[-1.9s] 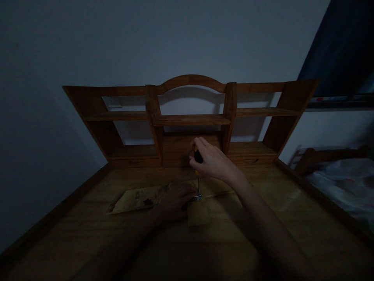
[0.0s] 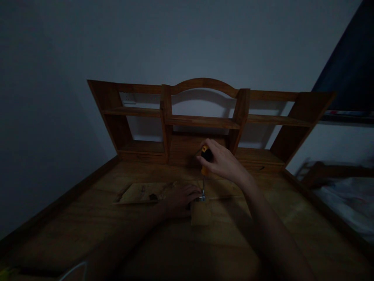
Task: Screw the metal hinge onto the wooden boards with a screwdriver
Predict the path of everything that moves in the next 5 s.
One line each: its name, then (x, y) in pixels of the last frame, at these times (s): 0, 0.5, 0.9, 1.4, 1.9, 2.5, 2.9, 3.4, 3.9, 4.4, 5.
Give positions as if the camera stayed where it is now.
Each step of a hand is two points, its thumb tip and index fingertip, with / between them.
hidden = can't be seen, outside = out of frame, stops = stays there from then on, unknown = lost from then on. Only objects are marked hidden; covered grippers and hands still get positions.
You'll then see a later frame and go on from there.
black and yellow screwdriver: (205, 167) (208, 168) (208, 168) (207, 167) (208, 168) (208, 168) (210, 169) (209, 168) (234, 150) (239, 148) (251, 143)
left hand: (197, 212)/(206, 197) (197, 212)/(205, 197) (197, 212)/(205, 197) (197, 213)/(206, 197) (191, 217)/(199, 192) (206, 193)/(206, 195) (205, 192)/(206, 194) (206, 194)/(205, 193) (205, 192)/(208, 194) (202, 192)/(207, 196) (206, 193)/(204, 194)
right hand: (204, 157)/(203, 150) (206, 157)/(203, 151) (205, 158)/(203, 152) (204, 158)/(204, 150) (206, 160)/(205, 149) (206, 162)/(205, 152) (206, 160)/(204, 146) (207, 160)/(205, 150) (236, 141)/(238, 131) (244, 138)/(244, 128) (254, 135)/(257, 125)

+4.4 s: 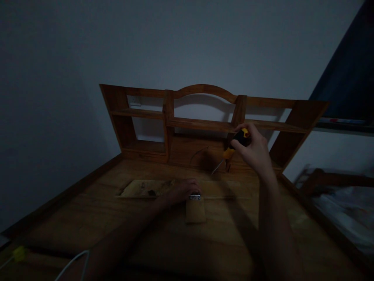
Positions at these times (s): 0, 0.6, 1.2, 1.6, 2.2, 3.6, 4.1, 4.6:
black and yellow screwdriver: (231, 150) (243, 146) (244, 146) (247, 146) (250, 145) (253, 145) (237, 150) (244, 149)
right hand: (235, 141)/(236, 131) (245, 138)/(248, 129) (247, 138)/(250, 128) (249, 138)/(253, 127) (253, 138)/(257, 127) (255, 136)/(261, 126) (239, 143)/(240, 133) (246, 143)/(247, 134)

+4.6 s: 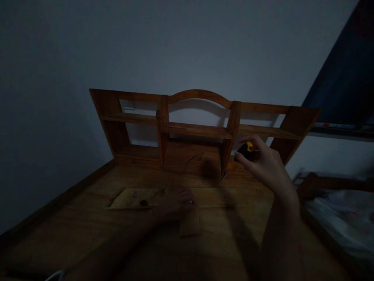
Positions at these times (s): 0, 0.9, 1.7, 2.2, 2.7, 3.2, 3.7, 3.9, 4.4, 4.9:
left hand: (189, 209)/(197, 210) (195, 207)/(195, 207) (197, 213)/(192, 211) (195, 210)/(193, 210) (196, 214)/(192, 208) (196, 209)/(194, 208) (197, 208)/(192, 208) (197, 206)/(193, 207) (196, 208)/(193, 208) (197, 205)/(193, 207)

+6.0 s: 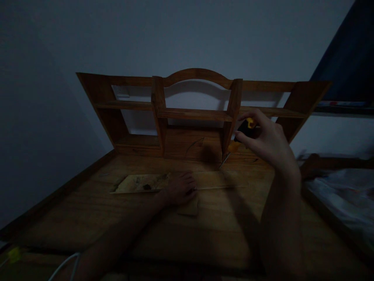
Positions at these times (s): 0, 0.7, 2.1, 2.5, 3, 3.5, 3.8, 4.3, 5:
black and yellow screwdriver: (236, 142) (235, 142) (235, 143) (219, 150) (199, 159) stops
left hand: (197, 192)/(194, 192) (196, 186)/(196, 186) (138, 165)/(141, 164) (188, 184)/(194, 184) (185, 185)/(191, 187) (185, 185)/(187, 186) stops
right hand: (239, 133)/(239, 121) (239, 134)/(238, 122) (236, 135)/(236, 123) (220, 142)/(219, 133) (199, 154)/(196, 146) (198, 153)/(195, 145) (198, 154)/(196, 146) (195, 155)/(193, 146) (195, 155)/(194, 147)

